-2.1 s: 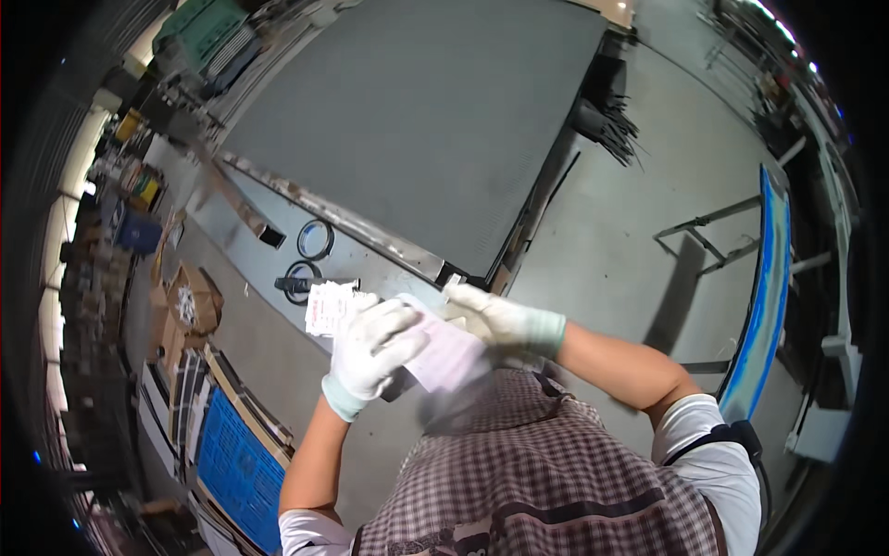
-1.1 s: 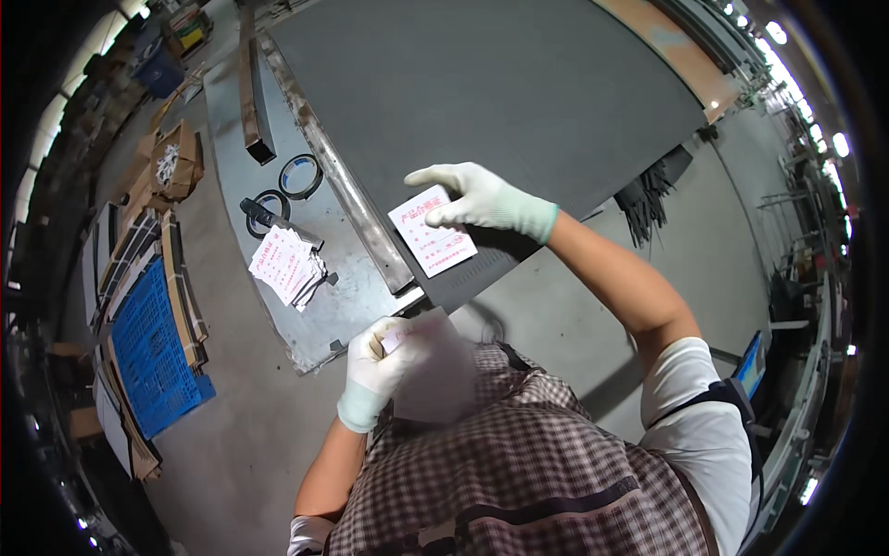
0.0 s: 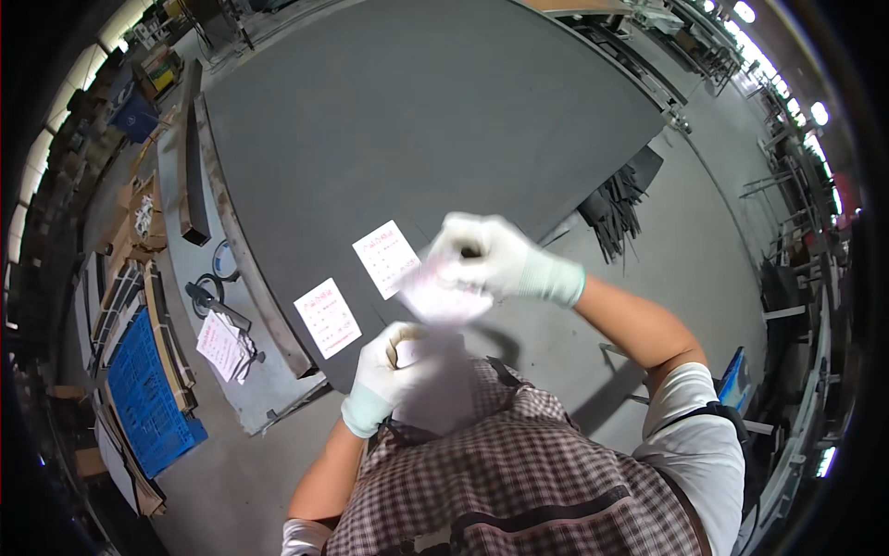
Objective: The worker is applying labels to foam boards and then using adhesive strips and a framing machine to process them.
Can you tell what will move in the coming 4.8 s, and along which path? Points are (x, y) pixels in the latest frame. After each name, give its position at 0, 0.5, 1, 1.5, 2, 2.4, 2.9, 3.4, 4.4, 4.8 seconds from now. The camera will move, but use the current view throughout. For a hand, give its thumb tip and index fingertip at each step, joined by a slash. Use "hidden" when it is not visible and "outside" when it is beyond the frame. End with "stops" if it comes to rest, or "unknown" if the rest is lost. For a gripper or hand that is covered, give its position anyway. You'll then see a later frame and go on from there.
stack of white labels: (433, 378) (506, 317) (554, 273) (577, 240) (619, 200) (633, 205) (649, 187) (657, 166) (668, 191) (642, 224)
white label with red print: (442, 289) (459, 206) stops
white label with red print: hidden (489, 258) (508, 179) stops
white label with red print: hidden hidden hidden hidden hidden hidden (629, 130) (617, 115) stops
left hand: (434, 353)/(433, 347) (491, 274)/(491, 298) (537, 247)/(536, 266) (576, 209)/(567, 203) (598, 180)/(599, 192) (626, 186)/(620, 187) (640, 170)/(637, 167) (639, 157)/(642, 172) (668, 174)/(656, 169) (644, 207)/(621, 196)
right hand: (447, 278)/(435, 257) (510, 245)/(497, 226) (527, 154)/(515, 121) (573, 130)/(557, 116) (610, 162)/(602, 162) (595, 108)/(572, 94) (637, 115)/(623, 103) (653, 137)/(639, 131) (624, 78)/(607, 80) (630, 137)/(595, 119)

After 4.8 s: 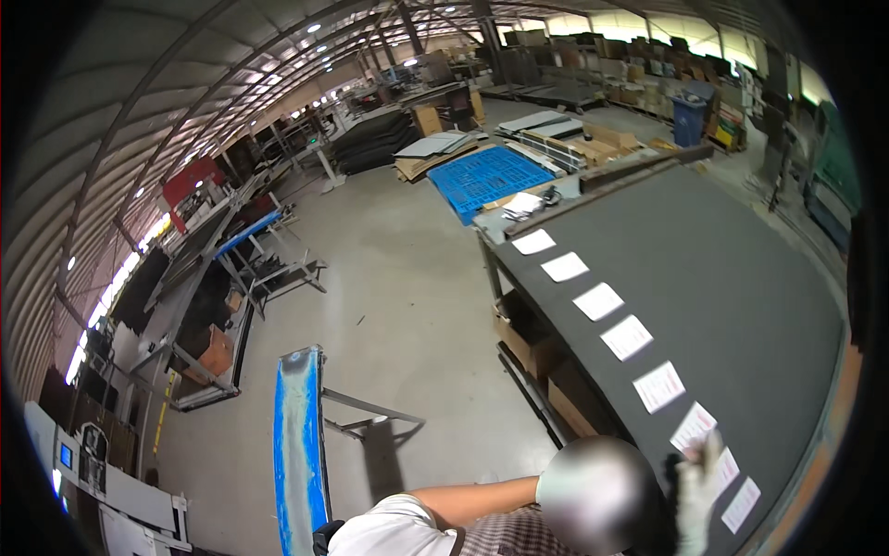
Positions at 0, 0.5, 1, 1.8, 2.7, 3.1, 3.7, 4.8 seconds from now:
stack of white labels: (597, 493) (513, 332) (455, 234) (567, 235) (560, 232) (554, 226) (546, 218) (551, 214)
black tape roll: hidden hidden (563, 192) (609, 228) (602, 223) (601, 200) (584, 177) (435, 211)
left hand: (615, 490)/(630, 472) (492, 379)/(488, 366) (453, 241)/(452, 233) (571, 247)/(569, 230) (559, 251)/(565, 234) unknown
right hand: (694, 470)/(710, 435) (490, 370)/(508, 338) (456, 294)/(455, 282) (607, 228)/(614, 224) (594, 227)/(599, 229) (608, 201)/(613, 189) (597, 157)/(587, 166) (445, 212)/(451, 218)

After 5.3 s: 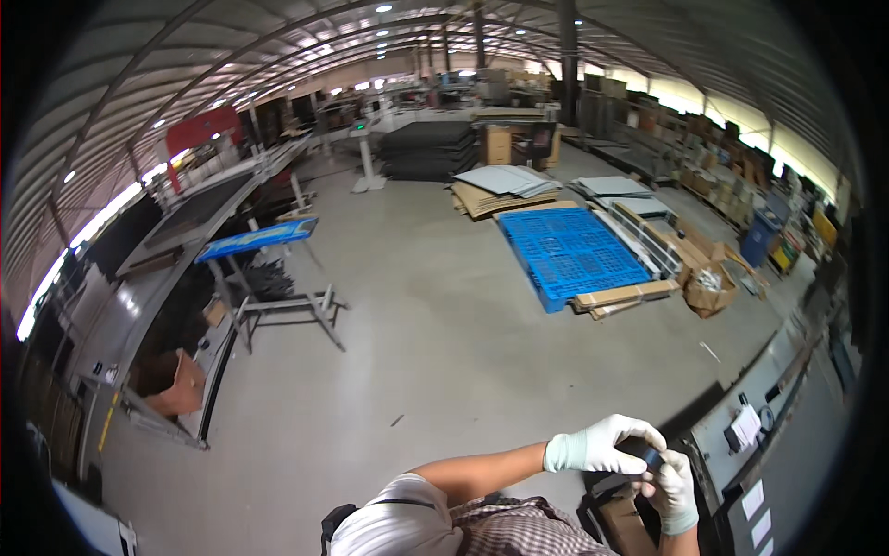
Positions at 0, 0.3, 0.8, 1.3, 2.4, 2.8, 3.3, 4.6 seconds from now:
black tape roll: (643, 456) (611, 444) (638, 464) (664, 453) (661, 532) outside hidden hidden
left hand: (642, 467)/(659, 452) (608, 454)/(624, 441) (636, 479)/(654, 465) (654, 456)/(668, 439) (642, 514)/(648, 510) outside outside outside
right hand: (661, 460)/(645, 475) (632, 456)/(608, 462) (648, 463)/(626, 458) (691, 464)/(668, 474) (627, 526)/(668, 520) outside outside outside

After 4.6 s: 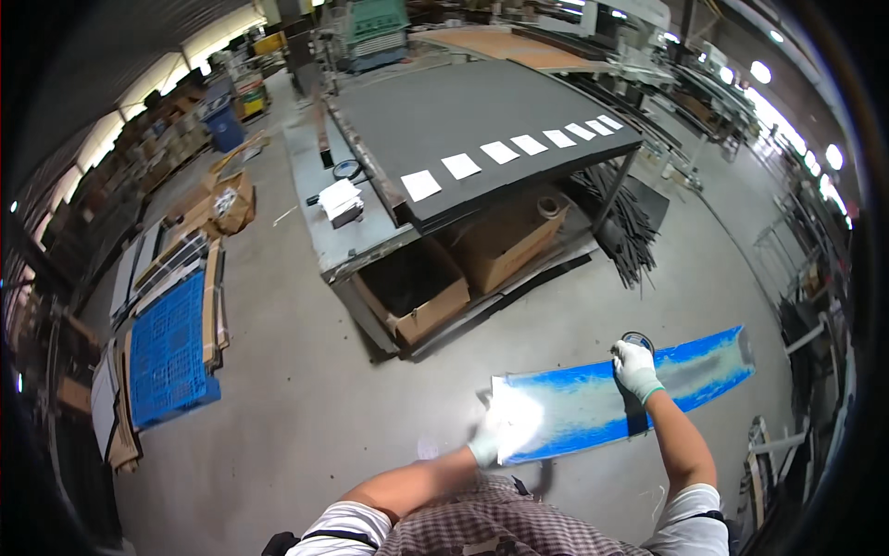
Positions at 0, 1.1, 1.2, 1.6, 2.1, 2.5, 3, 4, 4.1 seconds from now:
white label with red print: (421, 185) (421, 185) (421, 185) (421, 185) (453, 226) stops
black tape roll: (635, 347) (563, 297) (540, 213) (467, 172) (475, 161) (487, 193) (448, 325) (504, 245) (500, 242)
blue-topped metal stand: (618, 393) (524, 315) stops
bundle of dark foam strips: (379, 139) (379, 139) (379, 139) (390, 150) (425, 181) (457, 232) stops
left hand: (500, 402)/(518, 404) (463, 267)/(446, 262) (443, 236)/(449, 262) (429, 221)/(437, 234) (493, 307)/(495, 293) (435, 249)/(436, 254) (454, 311)/(453, 313) (455, 248)/(450, 242) (444, 253)/(443, 255)
right hand: (615, 356)/(616, 353) (545, 300)/(554, 296) (523, 232)/(522, 221) (457, 189)/(450, 182) (466, 181)/(457, 165) (479, 206)/(471, 207) (490, 246)/(490, 243) (497, 248)/(499, 252) (497, 248)/(498, 252)

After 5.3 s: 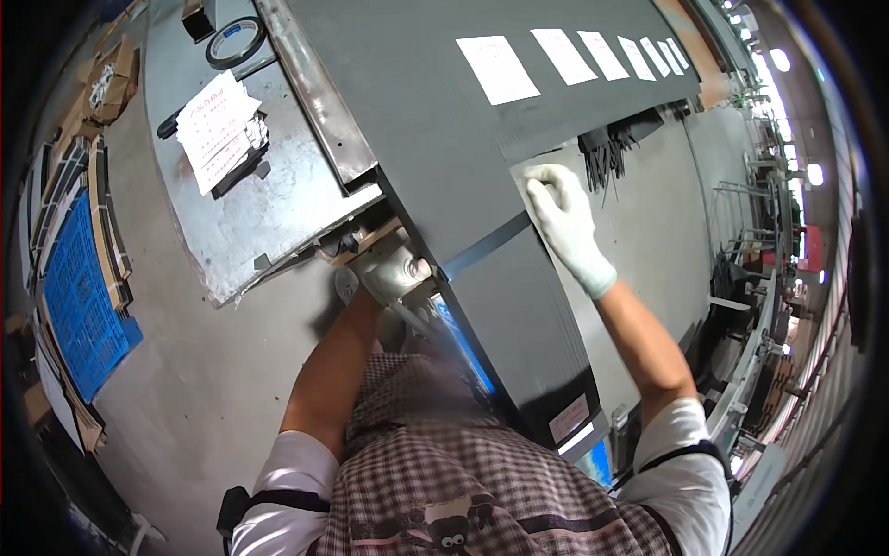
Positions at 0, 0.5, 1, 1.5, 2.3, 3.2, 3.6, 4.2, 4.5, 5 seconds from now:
white label with red print: (571, 424) (571, 424) (571, 424) (601, 486) (597, 473) (597, 473) hidden hidden hidden hidden
black tape roll: (414, 271) (501, 255) (535, 207) (598, 218) (417, 275) (533, 194) (523, 211) (562, 230) (549, 236) (411, 285)
bundle of dark foam strips: (465, 215) (465, 215) (465, 215) (494, 270) (494, 262) (494, 262) (484, 258) (526, 330) (531, 338) (528, 348)
left hand: (433, 262)/(435, 245) (490, 274)/(480, 261) (444, 242)/(427, 239) (450, 281)/(435, 273) (433, 267)/(443, 252) (503, 259)/(485, 198) (429, 257)/(389, 216) (451, 253)/(422, 234) (453, 265)/(410, 243) (406, 285)/(408, 290)
right hand: (507, 223)/(509, 208) (507, 286)/(484, 228) (527, 210)/(521, 211) (566, 252)/(555, 218) (504, 228)/(508, 209) (528, 197)/(522, 197) (506, 190)/(512, 212) (508, 255)/(524, 227) (531, 238)/(541, 199) (553, 216)/(541, 204)

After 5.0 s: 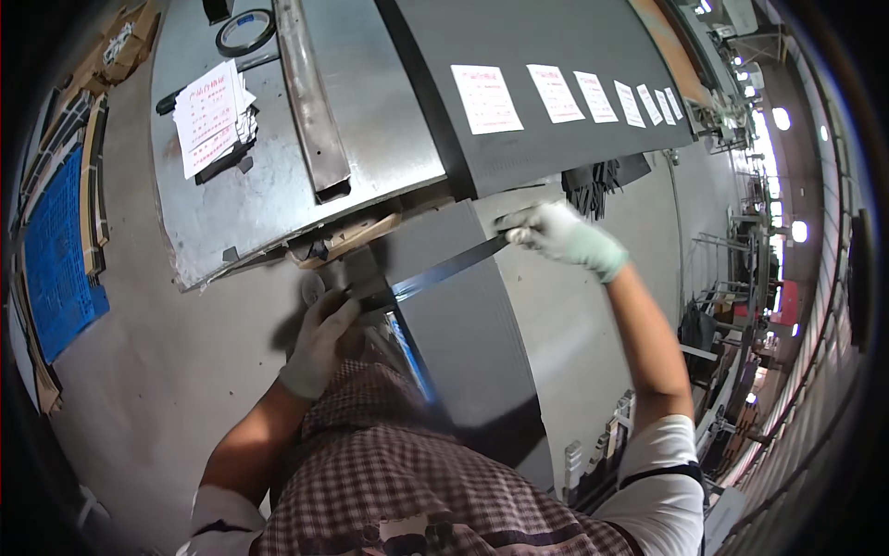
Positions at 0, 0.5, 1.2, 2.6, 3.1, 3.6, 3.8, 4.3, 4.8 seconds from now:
white label with red print: (486, 99) (486, 99) (486, 99) (486, 99) (486, 99) (486, 99) (486, 99) (486, 99) (523, 191)
black tape roll: (367, 300) (439, 261) (523, 243) (520, 369) (529, 342) (537, 316) (549, 401) (595, 226) (568, 126)
bundle of dark foam strips: (479, 368) (479, 368) (479, 368) (448, 375) (352, 106) outside outside stops
bundle of dark foam strips: (458, 49) (458, 49) (458, 49) (458, 49) (458, 49) (458, 49) (458, 49) outside (543, 68)
left hand: (362, 300)/(363, 305) (387, 298)/(393, 283) (452, 281)/(437, 211) (353, 255)/(357, 243) (381, 201)/(328, 156) (339, 38)/(318, 31) (404, 206)/(398, 165) (473, 153)/(457, 169) (506, 254)/(525, 264)
right hand: (514, 249)/(506, 236) (435, 294)/(453, 263) (495, 245)/(498, 241) (502, 425)/(512, 360) (461, 231)/(475, 199) (500, 348)/(520, 312) (517, 407)/(519, 400) (566, 246)/(571, 227) (549, 155)/(536, 125)

